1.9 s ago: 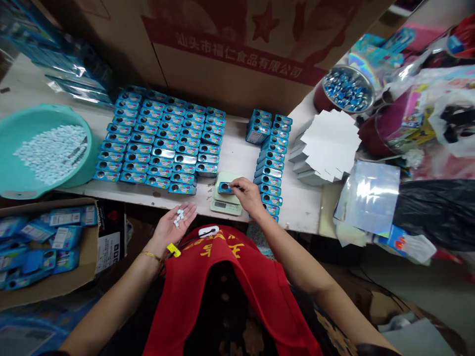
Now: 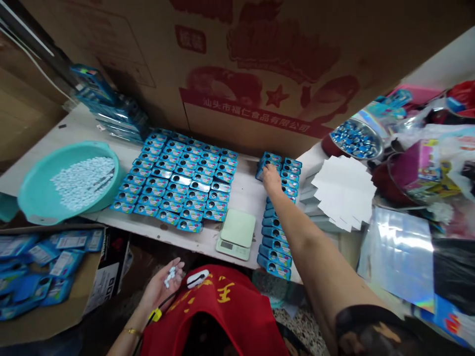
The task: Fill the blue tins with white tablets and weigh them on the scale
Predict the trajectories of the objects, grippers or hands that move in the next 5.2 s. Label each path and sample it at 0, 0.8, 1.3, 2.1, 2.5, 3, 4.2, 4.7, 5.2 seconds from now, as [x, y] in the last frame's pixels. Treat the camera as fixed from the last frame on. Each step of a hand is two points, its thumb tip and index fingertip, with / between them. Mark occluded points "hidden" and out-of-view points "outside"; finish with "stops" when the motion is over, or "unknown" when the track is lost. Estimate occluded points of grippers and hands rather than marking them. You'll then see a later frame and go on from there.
blue tin: [266, 172] [241, 229] [246, 231] [246, 231] [235, 238] [238, 234] [243, 233] stops
handful of white tablets: [170, 276] [182, 265] [173, 267] [193, 262] [216, 244] [222, 238] [195, 257] [187, 263] [191, 263]
left hand: [176, 265]/[177, 259] [187, 256]/[190, 252] [177, 258]/[180, 251] [193, 256]/[198, 247] [213, 232]/[218, 233] [227, 225]/[231, 226] [198, 248]/[200, 241] [191, 254]/[194, 247] [195, 256]/[198, 246]
right hand: [268, 173]/[262, 170] [242, 234]/[240, 236] [273, 231]/[270, 229] [255, 237]/[254, 220] [238, 245]/[231, 234] [233, 248]/[226, 240] [248, 241]/[249, 226] [281, 238]/[278, 232] [268, 238]/[269, 227]

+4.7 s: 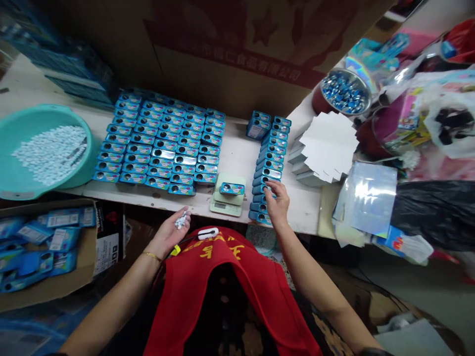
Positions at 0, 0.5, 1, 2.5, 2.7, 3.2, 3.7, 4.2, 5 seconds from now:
handful of white tablets: [181, 221] [185, 220] [205, 201] [191, 226] [187, 232] [189, 230] [201, 210] [192, 220] [191, 229]
left hand: [184, 213]/[186, 207] [188, 215]/[190, 206] [205, 192]/[209, 191] [194, 216]/[198, 214] [192, 220]/[195, 218] [195, 219]/[197, 216] [202, 202]/[209, 196] [194, 210]/[200, 204] [196, 220]/[198, 218]
right hand: [267, 189]/[265, 184] [256, 191]/[256, 181] [230, 200]/[222, 190] [202, 227]/[196, 221] [196, 228]/[194, 228] [198, 228]/[194, 225] [228, 192]/[223, 189] [227, 198]/[222, 196] [198, 227]/[197, 227]

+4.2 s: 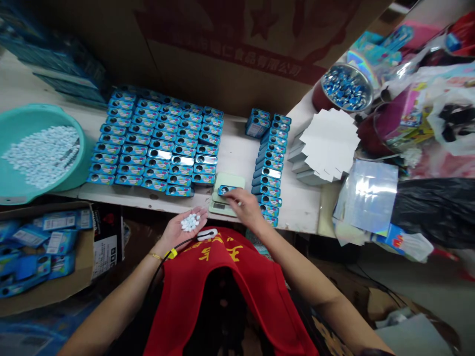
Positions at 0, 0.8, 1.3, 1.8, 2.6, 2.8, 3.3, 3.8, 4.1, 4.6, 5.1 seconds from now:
blue tin: [229, 191] [229, 191] [229, 191] [199, 189] stops
blue tin: [258, 122] [258, 122] [258, 122] [258, 122] [258, 122] [258, 122] [256, 124] [240, 176] [242, 183] stops
handful of white tablets: [190, 222] [189, 233] [193, 220] [170, 231] [201, 210] [211, 205] [205, 210] [200, 210] [202, 214] [195, 220] [209, 213]
left hand: [192, 213]/[198, 206] [195, 222]/[196, 221] [195, 210]/[199, 206] [171, 222]/[175, 217] [205, 203]/[205, 202] [217, 199]/[215, 200] [210, 201]/[212, 200] [203, 201]/[206, 198] [205, 203]/[212, 198] [201, 209]/[206, 205] [216, 203]/[217, 203]
right hand: [226, 200]/[220, 198] [196, 230]/[195, 230] [226, 194]/[222, 188] [203, 198]/[200, 185] [223, 186]/[221, 179] [265, 167]/[260, 165] [256, 125]/[254, 124] [245, 177]/[240, 178] [216, 213]/[211, 207] [204, 220]/[200, 216] [216, 216]/[213, 214]

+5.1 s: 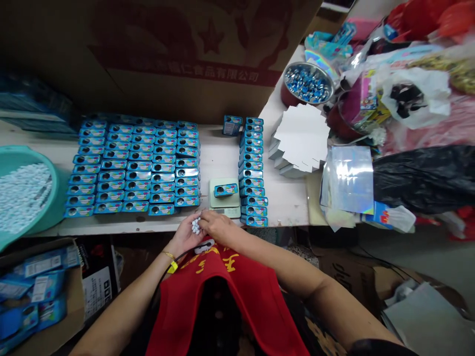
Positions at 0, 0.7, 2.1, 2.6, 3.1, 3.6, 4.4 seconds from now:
blue tin: [226, 190] [222, 193] [213, 193] [216, 201] [223, 196] stops
handful of white tablets: [196, 226] [29, 212] [202, 203] [195, 209] [178, 233] [185, 244] [190, 240]
left hand: [202, 216]/[202, 215] [21, 209]/[32, 199] [206, 191]/[208, 190] [196, 198]/[198, 197] [178, 223]/[179, 219] [190, 232]/[193, 230] [192, 231]/[196, 228]
right hand: [203, 229]/[199, 227] [231, 196]/[224, 186] [214, 213]/[196, 209] [226, 203]/[218, 191] [232, 199]/[228, 188] [193, 246]/[189, 244] [202, 235]/[198, 233]

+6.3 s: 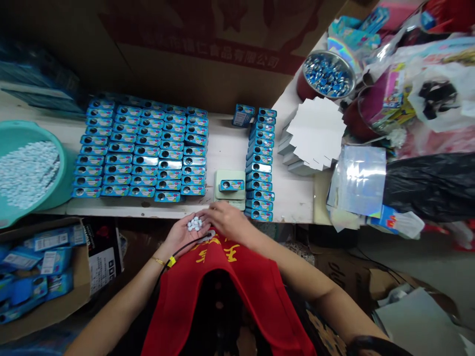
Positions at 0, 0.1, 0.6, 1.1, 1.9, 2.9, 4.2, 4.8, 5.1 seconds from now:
blue tin: [232, 185] [232, 185] [232, 185] [232, 185] [232, 185] [214, 120] [218, 122] stops
handful of white tablets: [194, 223] [194, 226] [194, 229] [195, 220] [194, 221] [157, 235] [194, 225] [200, 223] [199, 219]
left hand: [195, 216]/[199, 213] [197, 216]/[200, 216] [199, 218]/[200, 217] [197, 211]/[203, 207] [195, 212]/[201, 209] [160, 220]/[160, 230] [198, 211]/[201, 213] [203, 213]/[206, 211] [203, 209]/[209, 207]
right hand: [213, 216]/[205, 209] [203, 226]/[195, 219] [202, 229]/[198, 227] [230, 186]/[225, 184] [237, 189]/[234, 183] [222, 118]/[221, 109] [201, 226]/[196, 222] [206, 221]/[205, 218] [225, 189]/[220, 186]

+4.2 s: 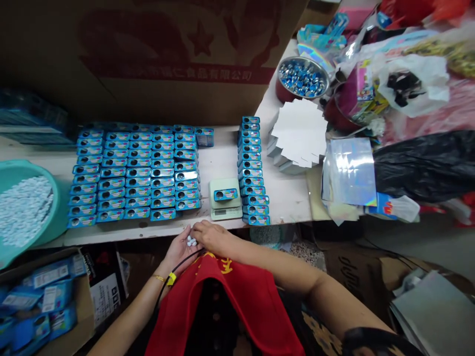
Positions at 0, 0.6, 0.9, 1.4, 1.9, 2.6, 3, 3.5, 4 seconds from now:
left hand: [194, 226]/[197, 228] [199, 227]/[202, 225] [198, 223]/[204, 220] [198, 228]/[201, 227] [197, 231]/[199, 231] [195, 228]/[202, 225] [194, 229]/[198, 227] [199, 224]/[206, 222] [198, 221]/[201, 226]
right hand: [198, 240]/[193, 237] [202, 235]/[201, 232] [217, 200]/[213, 198] [200, 238]/[193, 237] [197, 246]/[195, 244] [225, 196]/[220, 193] [248, 186]/[246, 183] [228, 201]/[225, 199] [231, 204]/[229, 186]

